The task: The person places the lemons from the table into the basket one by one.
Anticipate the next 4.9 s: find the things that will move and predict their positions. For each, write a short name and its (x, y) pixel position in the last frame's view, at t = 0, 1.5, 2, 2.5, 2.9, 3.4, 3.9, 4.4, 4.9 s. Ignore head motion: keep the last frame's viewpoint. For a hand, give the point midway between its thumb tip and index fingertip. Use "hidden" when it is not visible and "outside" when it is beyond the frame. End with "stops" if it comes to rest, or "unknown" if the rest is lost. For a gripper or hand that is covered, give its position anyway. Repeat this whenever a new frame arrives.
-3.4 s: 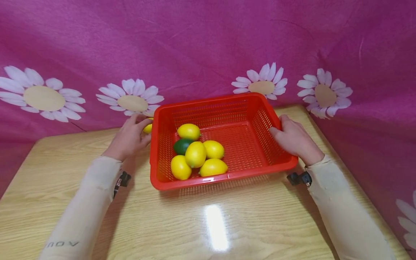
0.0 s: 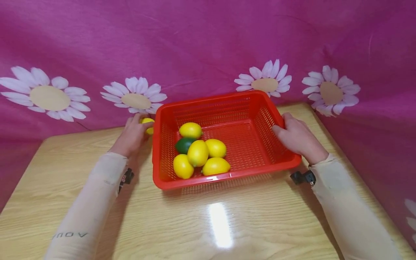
yellow lemon: hidden (140, 111) (147, 108) (157, 103) (166, 98) (182, 99) (192, 95) (196, 102) (199, 109)

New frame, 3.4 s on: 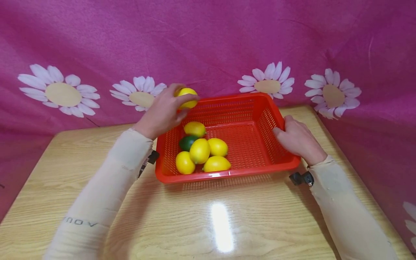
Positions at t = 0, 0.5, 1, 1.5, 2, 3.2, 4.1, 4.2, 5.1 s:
yellow lemon: (187, 98) (196, 95) (201, 102) (203, 108) (205, 113) (213, 121) (215, 128) (214, 129) (214, 133)
left hand: (197, 107) (206, 103) (209, 109) (212, 116) (214, 120) (219, 130) (221, 135) stops

